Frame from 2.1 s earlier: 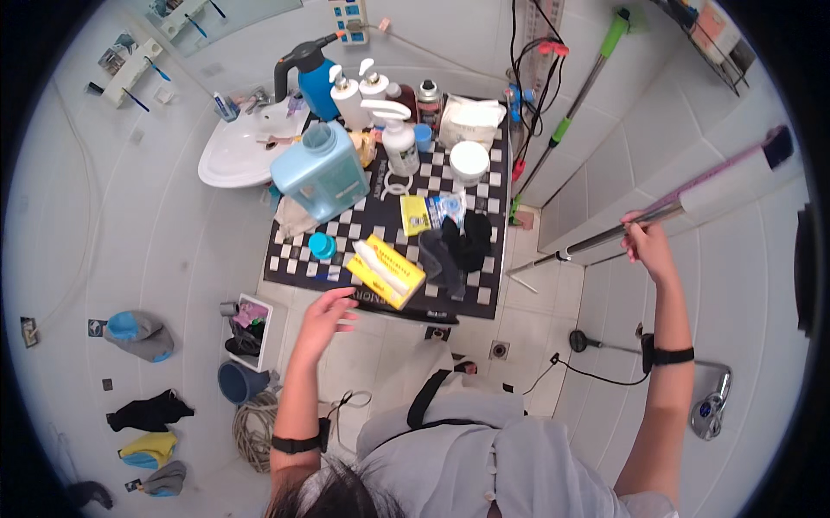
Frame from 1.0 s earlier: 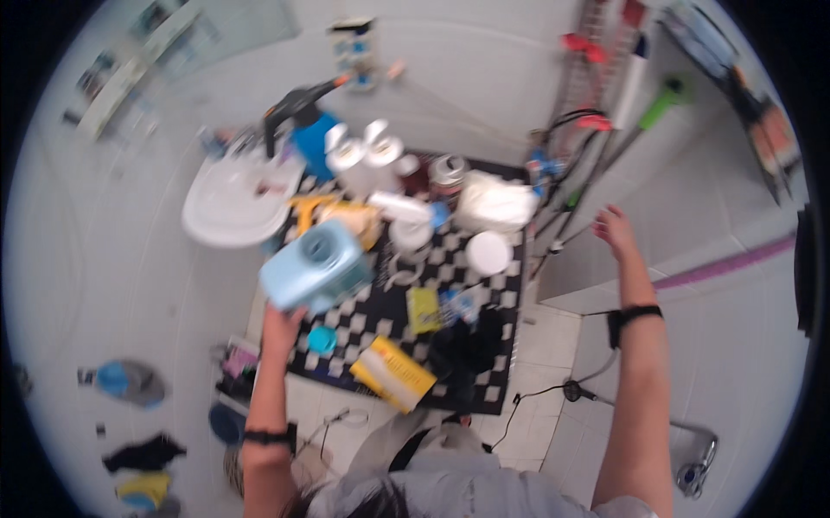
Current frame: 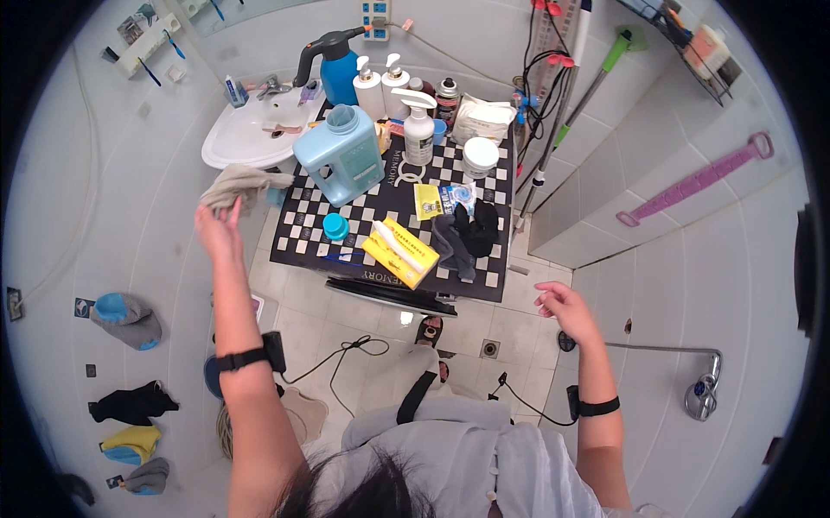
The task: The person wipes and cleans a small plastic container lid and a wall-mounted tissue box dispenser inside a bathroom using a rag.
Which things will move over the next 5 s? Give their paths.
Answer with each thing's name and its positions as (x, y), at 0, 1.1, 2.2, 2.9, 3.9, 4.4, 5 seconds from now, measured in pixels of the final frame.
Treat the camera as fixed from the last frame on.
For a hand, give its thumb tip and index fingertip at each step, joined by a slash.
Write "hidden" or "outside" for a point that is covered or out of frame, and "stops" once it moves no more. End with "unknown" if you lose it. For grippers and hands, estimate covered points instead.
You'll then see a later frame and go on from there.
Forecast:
beige rag: (241, 185) (174, 344) (155, 284) (167, 195) (244, 113) (276, 115) (269, 118)
light blue detergent jug: (340, 157) (352, 152) (353, 154) (360, 163) stops
left hand: (204, 204)/(210, 195) (176, 331)/(183, 333) (159, 284)/(167, 283) (171, 194)/(180, 179) (247, 118)/(258, 113) (279, 111)/(286, 115) (287, 114)/(287, 115)
right hand: (547, 297)/(539, 288) (331, 121)/(348, 113) (352, 180)/(324, 136) (192, 221)/(201, 193) (270, 84)/(273, 90) (270, 82)/(270, 85) (266, 83)/(265, 86)

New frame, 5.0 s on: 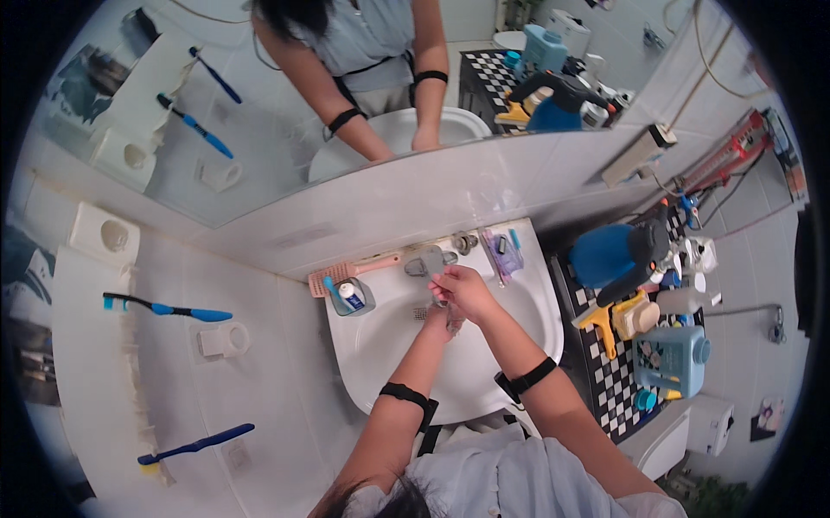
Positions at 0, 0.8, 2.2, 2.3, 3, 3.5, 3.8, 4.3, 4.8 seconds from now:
beige rag: (451, 317) (443, 314) (463, 352) (504, 378) (619, 485) outside outside outside outside
left hand: (451, 289)/(455, 293) (433, 286)/(442, 286) (461, 340)/(476, 328) (504, 366)/(522, 351) (610, 472)/(615, 472) outside outside outside outside
right hand: (435, 275)/(434, 279) (438, 283)/(436, 283) (513, 401)/(517, 385) (510, 403)/(517, 383) (617, 494)/(630, 487) outside outside outside outside

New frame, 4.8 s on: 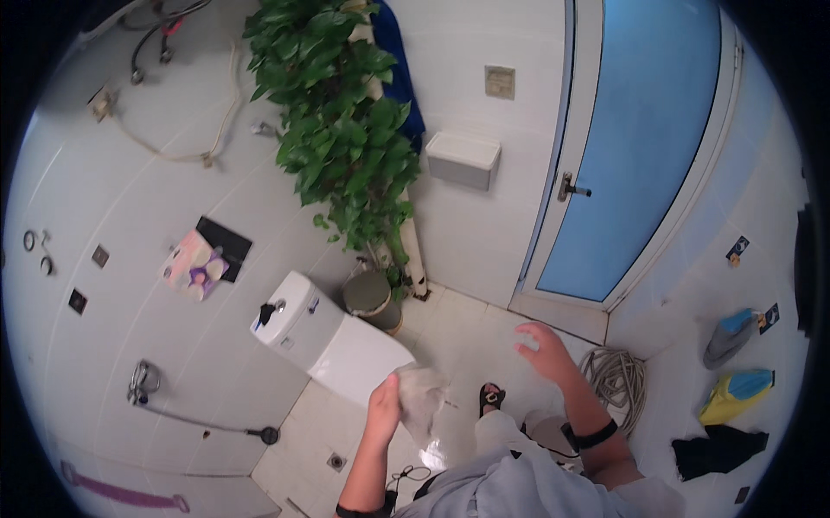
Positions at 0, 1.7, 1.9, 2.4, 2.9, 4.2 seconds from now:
beige rag: (421, 396) (414, 285) (415, 268) (424, 247) (422, 247) (522, 196)
blue door with white frame: (638, 162) (634, 172) (656, 176) (673, 167) (707, 198) (662, 214)
left hand: (390, 376)/(411, 379) (398, 272)/(406, 289) (400, 252)/(410, 268) (417, 237)/(418, 248) (416, 239)/(416, 237) (479, 180)/(481, 163)
right hand: (519, 347)/(522, 333) (578, 247)/(586, 231) (584, 270)/(594, 253) (589, 265)/(601, 266) (615, 288)/(627, 294) (511, 187)/(512, 188)

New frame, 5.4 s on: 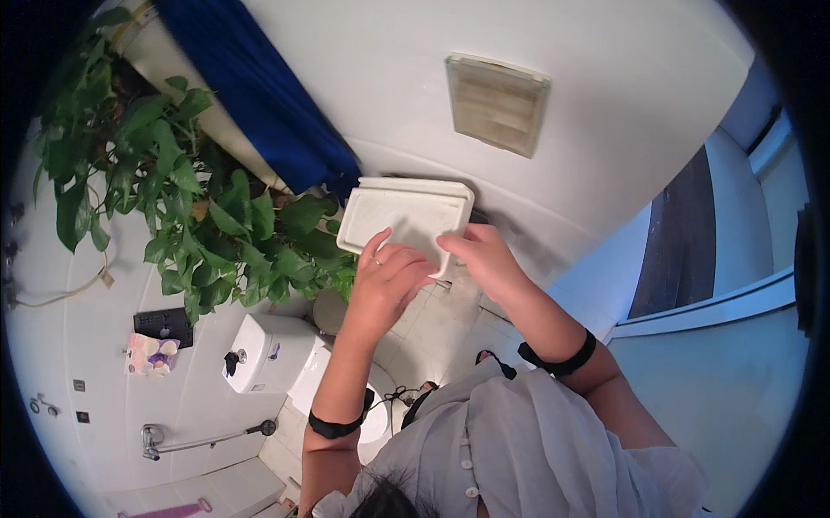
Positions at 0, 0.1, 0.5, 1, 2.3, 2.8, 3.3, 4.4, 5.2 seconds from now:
beige rag: hidden hidden (490, 336) (369, 322) (373, 371) (347, 346) (337, 313) (331, 372) (388, 330)
white plastic tissue box lid: (405, 225) (399, 238) (399, 314) (357, 326) (346, 303) (353, 300) (354, 299) (361, 346) (356, 337)
left hand: (424, 287)/(427, 271) (416, 299)/(403, 273) (313, 321)/(342, 309) (306, 341)/(318, 329) (289, 344)/(298, 323) (278, 344)/(291, 317) (281, 344)/(292, 317) (309, 366)/(317, 353) (296, 370)/(305, 345)
right hand: (441, 237)/(433, 242) (448, 249)/(440, 247) (461, 306)/(449, 301) (386, 351)/(372, 339) (377, 334)/(357, 330) (356, 361)/(335, 354) (352, 337)/(332, 324) (341, 395)/(322, 385) (388, 332)/(382, 324)

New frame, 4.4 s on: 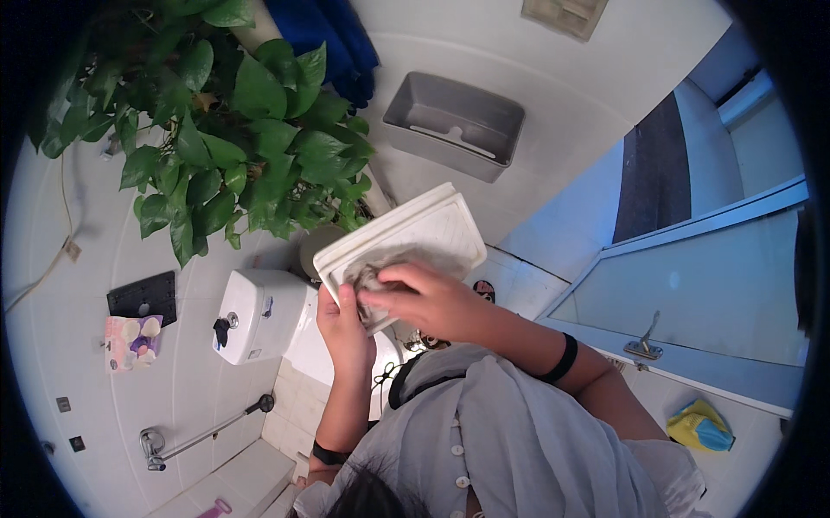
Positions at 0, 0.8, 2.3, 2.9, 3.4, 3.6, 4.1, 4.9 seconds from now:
beige rag: (383, 280) (460, 208) (459, 213) (420, 242) (425, 233) (432, 249) (448, 214) (481, 172)
white plastic tissue box lid: (401, 254) (404, 236) (404, 209) (413, 222) (437, 218) (423, 249) (427, 244) (419, 244)
left hand: (345, 285)/(350, 269) (340, 284)/(344, 253) (378, 271)/(359, 268) (383, 293)/(370, 285) (393, 288)/(386, 281) (392, 296)/(384, 288) (396, 288)/(387, 281) (376, 295)/(350, 283)
right hand: (396, 309)/(375, 298) (456, 214)/(456, 199) (478, 178)/(476, 160) (436, 213)/(416, 207) (422, 274)/(408, 268) (450, 241)/(433, 238) (454, 244)/(442, 239) (497, 162)/(488, 154)

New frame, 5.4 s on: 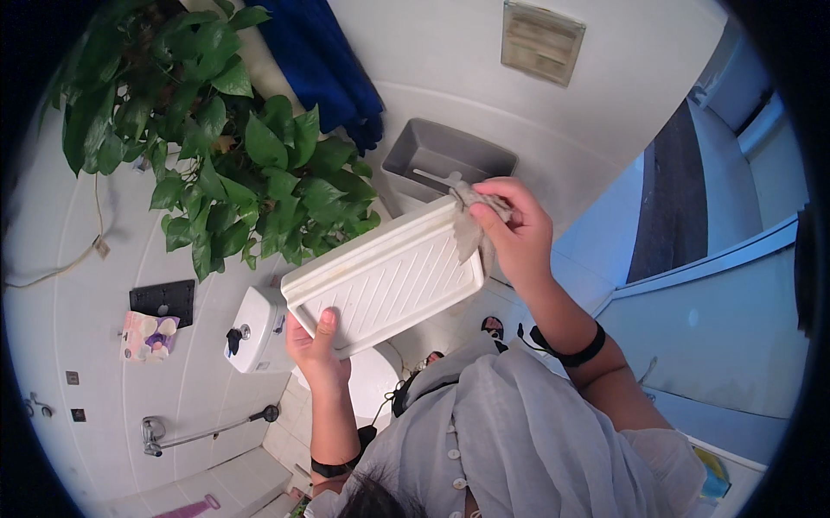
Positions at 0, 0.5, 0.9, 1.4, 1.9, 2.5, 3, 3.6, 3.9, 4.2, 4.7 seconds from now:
beige rag: (472, 215) (426, 248) (463, 249) (480, 218) (445, 217) (443, 205) (428, 249) (418, 264) (423, 246) (416, 272) (442, 245)
white plastic tissue box lid: (385, 276) (381, 278) (385, 281) (380, 276) (377, 271) (377, 264) (388, 247) (403, 253) (393, 253) (402, 245) (375, 263)
left hand: (330, 310)/(311, 288) (352, 310)/(332, 291) (341, 314)/(324, 297) (328, 310)/(311, 289) (342, 306)/(324, 286) (348, 297)/(333, 282) (327, 279)/(333, 266) (326, 284)/(343, 266) (320, 287)/(335, 265) (328, 284)/(346, 266) (304, 292)/(319, 275)
right hand: (471, 210)/(470, 190) (432, 243)/(425, 230) (471, 232)/(461, 221) (479, 205)/(482, 193) (444, 231)/(443, 215) (443, 231)/(432, 211) (393, 296)/(368, 281) (409, 298)/(395, 297) (395, 276)/(385, 265) (393, 331)/(377, 327) (448, 276)/(436, 272)

